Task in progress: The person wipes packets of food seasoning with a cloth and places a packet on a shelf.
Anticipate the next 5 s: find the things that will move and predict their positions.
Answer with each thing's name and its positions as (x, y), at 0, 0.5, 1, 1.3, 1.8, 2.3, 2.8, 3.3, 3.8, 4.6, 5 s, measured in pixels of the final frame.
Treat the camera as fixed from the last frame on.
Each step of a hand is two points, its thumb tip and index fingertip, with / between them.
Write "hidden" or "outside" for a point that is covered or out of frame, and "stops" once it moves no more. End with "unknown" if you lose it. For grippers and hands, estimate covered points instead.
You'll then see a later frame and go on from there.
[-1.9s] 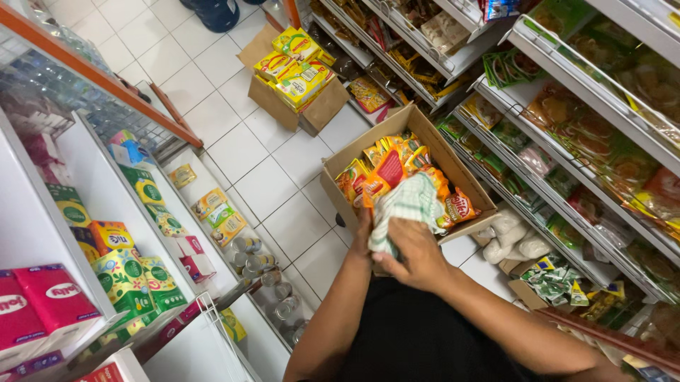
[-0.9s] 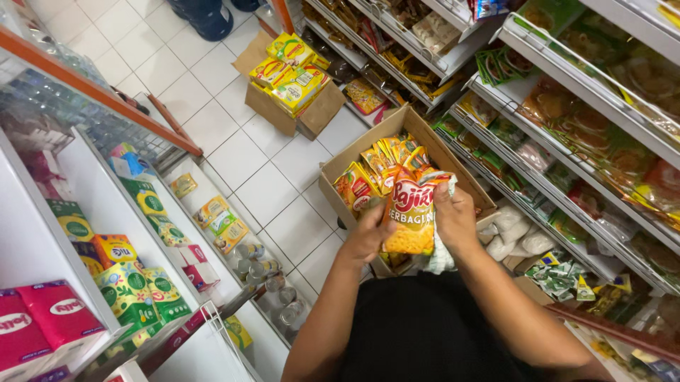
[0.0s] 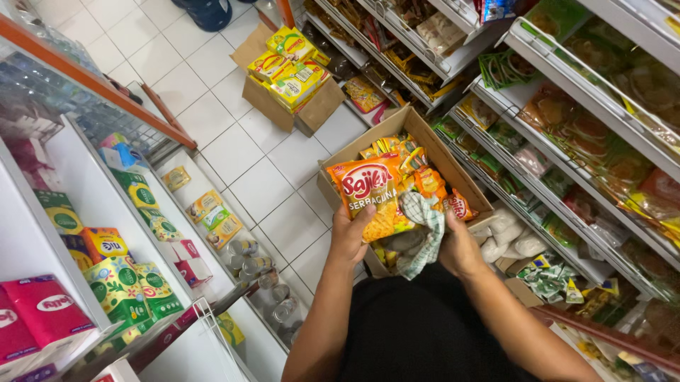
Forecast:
green and white checked cloth: (422, 231) (423, 229) (421, 227) (419, 229) (415, 228) (418, 224) (424, 215) (420, 217) (410, 223) (393, 244) (399, 233)
left hand: (372, 208)/(370, 190) (370, 207)/(370, 192) (367, 206)/(368, 183) (354, 203)/(361, 184) (345, 197)/(364, 180) (348, 197)/(364, 179) (348, 196)/(363, 177) (344, 197)/(361, 177) (339, 195)/(355, 173) (333, 194)/(349, 172) (334, 194)/(349, 174)
right hand: (447, 211)/(417, 210) (429, 231)/(422, 217) (427, 211)/(421, 208) (424, 215)/(418, 211) (426, 210)/(419, 209) (419, 199)/(415, 195) (420, 195)/(411, 190) (415, 201)/(408, 191) (404, 212)/(397, 204) (392, 227)/(384, 233) (402, 223)/(391, 225)

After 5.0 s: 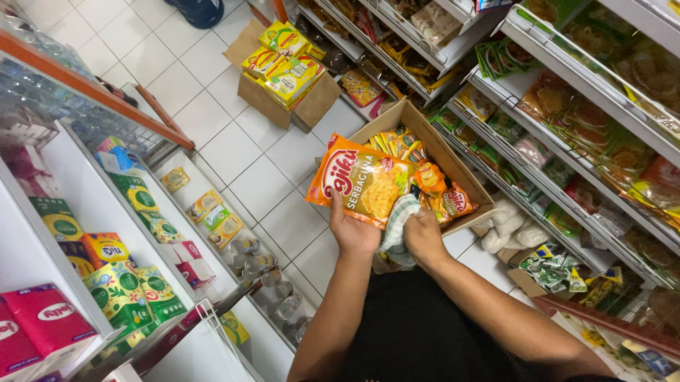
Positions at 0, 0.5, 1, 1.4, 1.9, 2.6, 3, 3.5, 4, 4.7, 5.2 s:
orange Sajiku seasoning packet: (361, 181) (371, 195) (384, 207) (398, 222) (399, 228) (391, 236) (396, 241) (400, 243) (402, 243) (396, 218) (391, 199)
green and white checked cloth: (398, 225) (427, 207) (426, 218) (435, 220) (436, 222) (420, 222) (429, 226) (428, 224) (428, 228) (431, 221) (424, 222)
left hand: (331, 189)/(346, 167) (353, 194)/(362, 175) (374, 205)/(380, 184) (394, 220)/(397, 197) (394, 230)/(400, 208) (394, 237)/(399, 230) (399, 240)/(404, 232) (408, 244)/(413, 230) (413, 247)/(409, 225) (387, 229)/(386, 211) (364, 227)/(374, 189)
right hand: (402, 215)/(390, 217) (431, 199)/(421, 196) (423, 207)/(414, 204) (429, 196)/(422, 195) (433, 197)/(428, 198) (425, 215)/(418, 208) (424, 213)/(419, 208) (423, 211)/(420, 209) (423, 218)/(418, 199) (433, 195)/(431, 186) (432, 193)/(425, 187)

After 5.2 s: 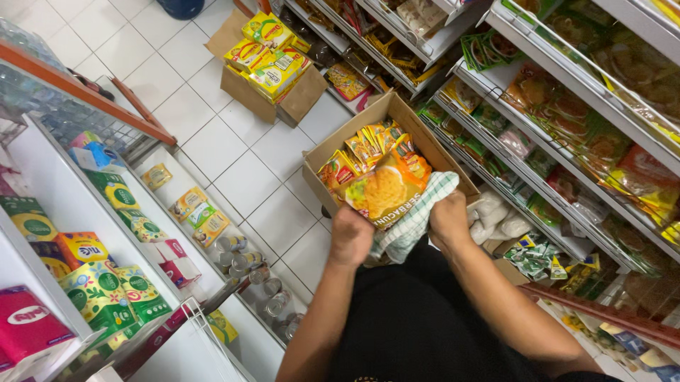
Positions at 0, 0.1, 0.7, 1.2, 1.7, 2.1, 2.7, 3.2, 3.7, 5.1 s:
orange Sajiku seasoning packet: (385, 195) (379, 197) (378, 207) (383, 211) (386, 216) (383, 219) (379, 202) (368, 201) (361, 190) hidden
green and white checked cloth: (416, 218) (412, 218) (405, 221) (413, 217) (414, 213) (413, 220) (407, 228) (426, 199) (391, 189) (388, 204)
left hand: (358, 224)/(367, 185) (367, 206)/(361, 182) (378, 205)/(374, 184) (390, 211)/(385, 192) (397, 217)/(394, 198) (397, 216)/(396, 201) (350, 192)/(360, 179) (339, 191)/(372, 171) (355, 188)/(382, 175) (358, 201)/(383, 190)
right hand: (425, 188)/(418, 183) (417, 192)/(411, 188) (411, 196)/(407, 192) (422, 183)/(425, 166) (421, 197)/(427, 164) (417, 193)/(425, 167) (404, 205)/(402, 186) (431, 185)/(443, 161) (373, 229)/(377, 183) (372, 241)/(375, 199)

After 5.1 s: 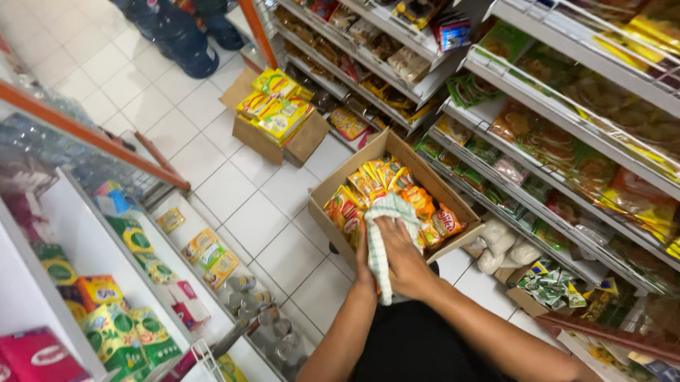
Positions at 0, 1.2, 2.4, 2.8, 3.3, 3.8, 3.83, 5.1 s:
orange Sajiku seasoning packet: hidden (496, 283) (589, 295) (563, 308) (504, 293) (448, 265) (446, 264) (384, 208)
green and white checked cloth: (387, 226) (504, 276) (512, 299) (479, 282) (530, 282) (472, 255) (470, 254) (417, 209)
left hand: (360, 226)/(383, 215) (494, 254)/(518, 250) (615, 309)/(576, 267) (564, 297)/(537, 265) (502, 286)/(502, 271) (446, 258)/(446, 242) (444, 256)/(444, 241) (355, 211)/(370, 188)
right hand: (374, 262)/(374, 222) (525, 307)/(532, 268) (591, 318)/(549, 301) (580, 301)/(550, 289) (529, 268)/(506, 270) (464, 249)/(452, 245) (463, 245)/(451, 244) (423, 249)/(408, 208)

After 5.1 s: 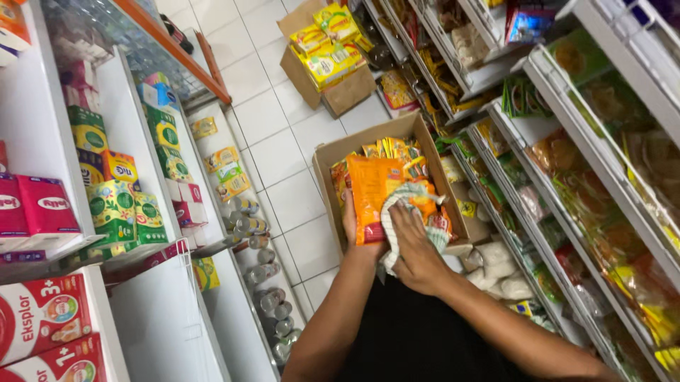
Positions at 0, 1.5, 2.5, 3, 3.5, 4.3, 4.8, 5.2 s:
orange Sajiku seasoning packet: (374, 197) (372, 205) (376, 210) (399, 196) (415, 200) (381, 212) (372, 191) (375, 197)
green and white checked cloth: (403, 211) (399, 187) (392, 194) (403, 256) (435, 240) (436, 217) (407, 201) (411, 194)
left hand: (345, 189)/(369, 172) (353, 196)/(381, 178) (356, 204)/(392, 188) (397, 204)/(378, 173) (431, 247)/(421, 213) (348, 202)/(372, 190) (348, 192)/(372, 175) (350, 197)/(372, 177)
right hand: (393, 251)/(393, 207) (379, 227)/(390, 183) (383, 231)/(386, 193) (418, 205)/(384, 200) (429, 198)/(412, 195) (451, 190)/(442, 195) (380, 256)/(390, 205) (394, 225)/(408, 181)

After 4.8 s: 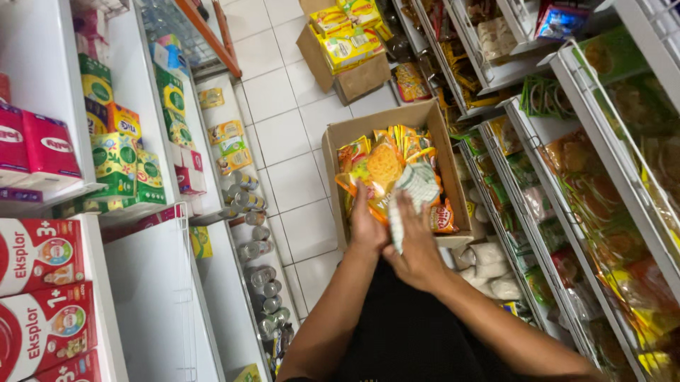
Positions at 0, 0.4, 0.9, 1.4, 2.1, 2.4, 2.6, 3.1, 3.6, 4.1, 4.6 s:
orange Sajiku seasoning packet: (378, 183) (381, 189) (375, 187) (372, 187) (362, 194) (319, 208) (325, 188) (315, 178) (303, 169) (314, 171) (300, 169)
green and white checked cloth: (413, 194) (417, 188) (403, 181) (387, 189) (377, 195) (358, 187) (352, 197) (331, 165) (327, 170) (338, 170) (313, 164)
left hand: (355, 181)/(379, 167) (356, 186)/(379, 168) (373, 195)/(396, 187) (373, 194)/(387, 177) (341, 191)/(366, 172) (332, 224)/(323, 175) (320, 185)/(343, 165) (305, 160)/(328, 149) (287, 143)/(316, 132) (299, 146)/(332, 131) (302, 150)/(330, 137)
right hand: (382, 247)/(395, 197) (398, 218)/(415, 176) (387, 215)/(392, 173) (385, 226)/(378, 182) (382, 190)/(375, 152) (326, 226)/(324, 182) (332, 200)/(338, 160) (308, 187)/(334, 152) (324, 159)/(343, 134) (317, 167)/(344, 139) (310, 172)/(321, 151)

